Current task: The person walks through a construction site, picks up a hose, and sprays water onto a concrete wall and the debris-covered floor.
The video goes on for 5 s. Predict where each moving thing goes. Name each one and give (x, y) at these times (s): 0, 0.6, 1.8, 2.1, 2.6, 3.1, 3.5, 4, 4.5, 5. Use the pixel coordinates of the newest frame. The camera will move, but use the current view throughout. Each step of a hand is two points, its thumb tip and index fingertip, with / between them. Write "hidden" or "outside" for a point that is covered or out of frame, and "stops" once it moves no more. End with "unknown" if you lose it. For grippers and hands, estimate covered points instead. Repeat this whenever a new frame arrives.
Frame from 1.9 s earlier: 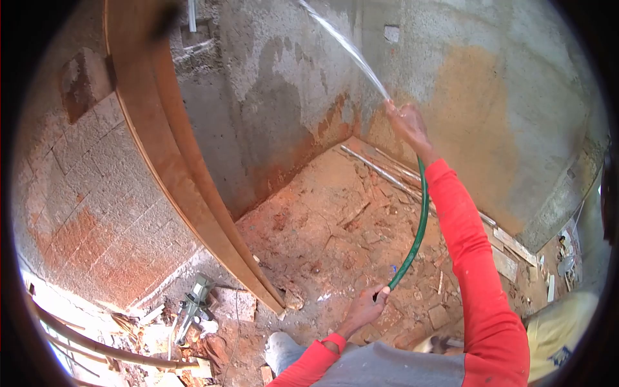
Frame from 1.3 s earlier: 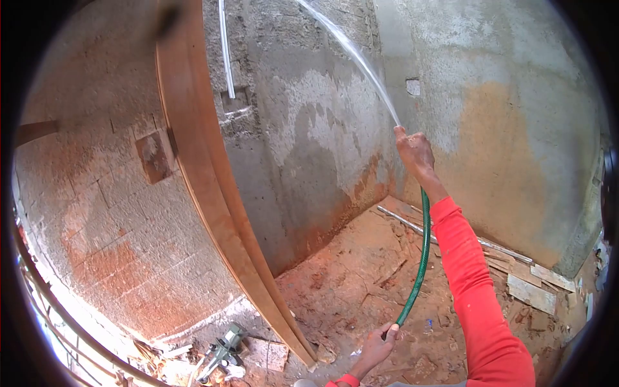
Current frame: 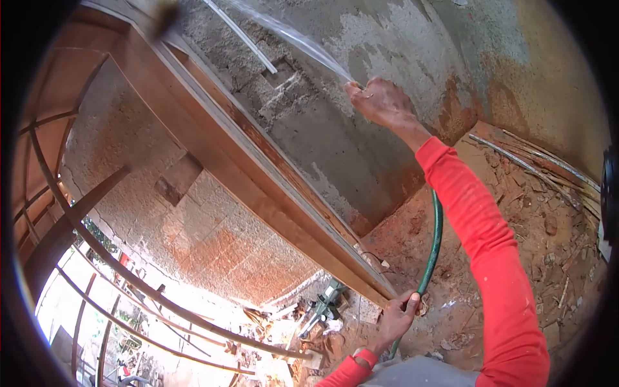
green garden hose: (438, 227) (462, 253) (473, 262) (484, 279) (521, 320) (529, 376) outside outside outside hidden
left hand: (419, 295)/(421, 303) (437, 304)/(435, 317) (443, 314)/(441, 322) (448, 319)/(447, 327) (459, 341)/(455, 347) (463, 364)/(452, 367) (464, 378)/(452, 379) (464, 381)/(454, 381) (465, 386)/(454, 384) (464, 381)/(457, 380)
right hand: (354, 88)/(369, 103) (388, 128)/(404, 128) (405, 134)/(424, 137) (447, 131)/(462, 137) (565, 163)/(569, 179) unknown

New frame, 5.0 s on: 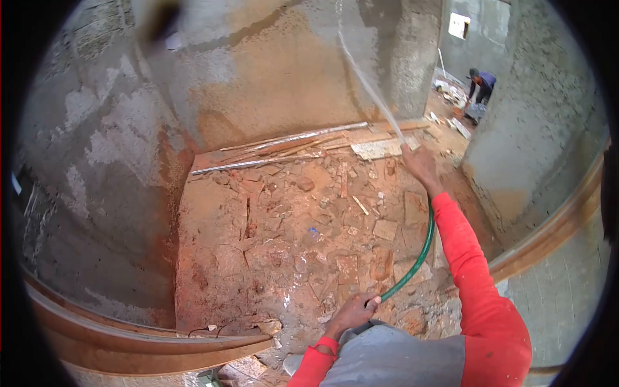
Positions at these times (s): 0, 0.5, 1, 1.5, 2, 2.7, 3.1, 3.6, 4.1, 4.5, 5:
green garden hose: (427, 242) (412, 225) (413, 224) (420, 224) (421, 239) (420, 242) (422, 245) (400, 243) (422, 253) (370, 252) (330, 256)
left hand: (380, 298)/(375, 306) (369, 293)/(367, 301) (367, 290)/(364, 299) (368, 292)/(364, 301) (367, 294)/(362, 302) (364, 292)/(360, 301) (366, 294)/(362, 302) (350, 293)/(350, 304) (366, 296)/(364, 303) (344, 302)/(344, 311) (306, 314)/(311, 323)
right hand: (405, 144)/(415, 160) (381, 122)/(395, 139) (380, 116)/(394, 131) (388, 129)/(403, 144) (391, 142)/(407, 151) (404, 136)/(420, 149) (399, 144)/(414, 151) (358, 147)/(375, 153) (394, 155)/(412, 161) (292, 168)/(312, 166) (256, 188)/(273, 183)

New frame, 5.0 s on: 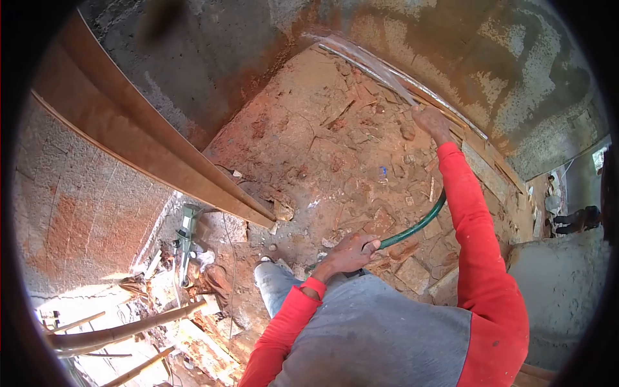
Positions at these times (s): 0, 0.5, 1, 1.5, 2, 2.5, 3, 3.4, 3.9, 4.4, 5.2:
green garden hose: (431, 215) (434, 210) (429, 209) (429, 214) (426, 215) (424, 219) (421, 217) (416, 224) (423, 216) (448, 205) (444, 205)
right hand: (414, 107)/(426, 117) (410, 98)/(423, 107) (391, 105)/(404, 111) (381, 110)/(395, 113) (375, 109)/(390, 112) (368, 117)/(381, 117) (370, 118)/(382, 120) (350, 129)/(363, 129) (399, 95)/(412, 104) (462, 73)/(466, 92) (437, 59)/(444, 82)

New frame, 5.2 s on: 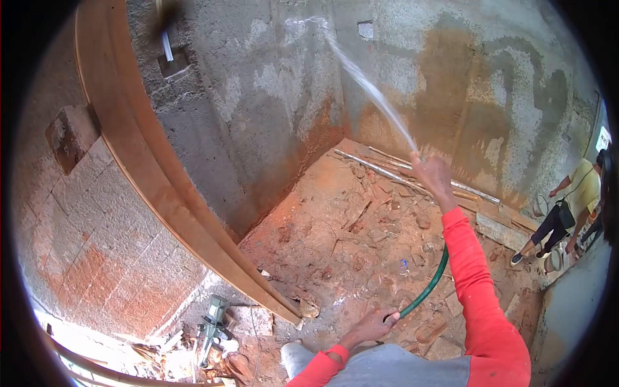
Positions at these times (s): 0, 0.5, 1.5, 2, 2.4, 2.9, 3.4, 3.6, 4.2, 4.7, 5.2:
green garden hose: (441, 268) (440, 255) (436, 236) (436, 223) (436, 225) (442, 232) (443, 240) (445, 239) (448, 248) (450, 251) (452, 241)
left hand: (399, 314)/(393, 323) (399, 309)/(393, 317) (397, 303)/(392, 309) (395, 297)/(391, 306) (392, 297)/(388, 305) (394, 300)/(391, 305) (397, 303)/(391, 311) (398, 302)/(392, 310) stops
right hand: (415, 154)/(425, 170) (417, 139)/(427, 157) (412, 97)/(417, 122) (416, 74)/(420, 101) (420, 77)/(426, 99) (428, 89)/(435, 110) (436, 103)/(443, 124) (437, 105)/(444, 125) (435, 117)/(443, 134) (443, 121)/(449, 140) (453, 114)/(457, 135)

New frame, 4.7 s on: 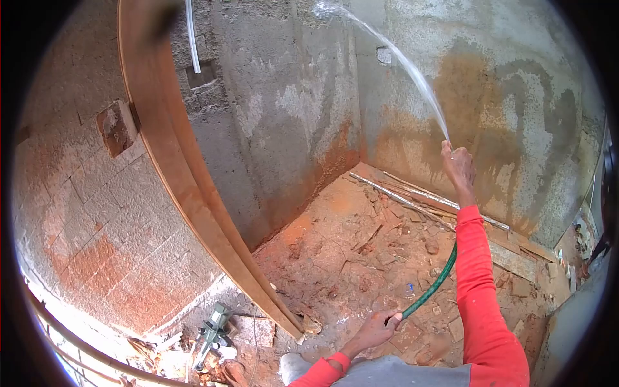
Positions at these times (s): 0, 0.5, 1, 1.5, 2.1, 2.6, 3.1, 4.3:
green garden hose: (449, 264) (451, 255) (449, 241) (447, 234) (443, 232) (448, 232) (446, 232) (450, 259)
left hand: (401, 316)/(395, 325) (401, 312)/(395, 322) (398, 307)/(394, 317) (395, 305)/(392, 315) (393, 304)/(390, 313) (395, 304)/(392, 313) (396, 303)/(394, 310) (401, 309)/(396, 320)
right hand: (446, 143)/(453, 161) (456, 136)/(460, 156) (456, 123)/(459, 146) (446, 116)/(451, 139) (445, 114)/(449, 135) (454, 117)/(457, 139) (451, 116)/(454, 136) (445, 147)/(455, 159)

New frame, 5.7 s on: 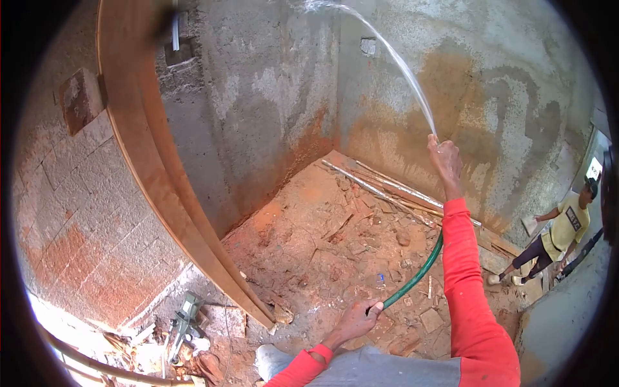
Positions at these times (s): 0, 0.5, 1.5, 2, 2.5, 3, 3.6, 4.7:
green garden hose: (435, 252) (434, 236) (421, 226) (422, 243) (427, 259) (430, 257) (428, 251) (418, 224)
left hand: (381, 304)/(376, 314) (378, 301)/(375, 310) (373, 295)/(372, 303) (374, 299)/(372, 306) (381, 306)/(376, 315) (381, 307)/(376, 316) (380, 308)/(375, 316) (367, 300)/(365, 309)
right hand: (432, 136)/(439, 153) (438, 121)/(442, 141) (409, 104)/(415, 124) (399, 128)/(408, 143) (392, 149)/(405, 161) (410, 143)/(419, 157) (405, 131)/(413, 148) (407, 87)/(410, 109)

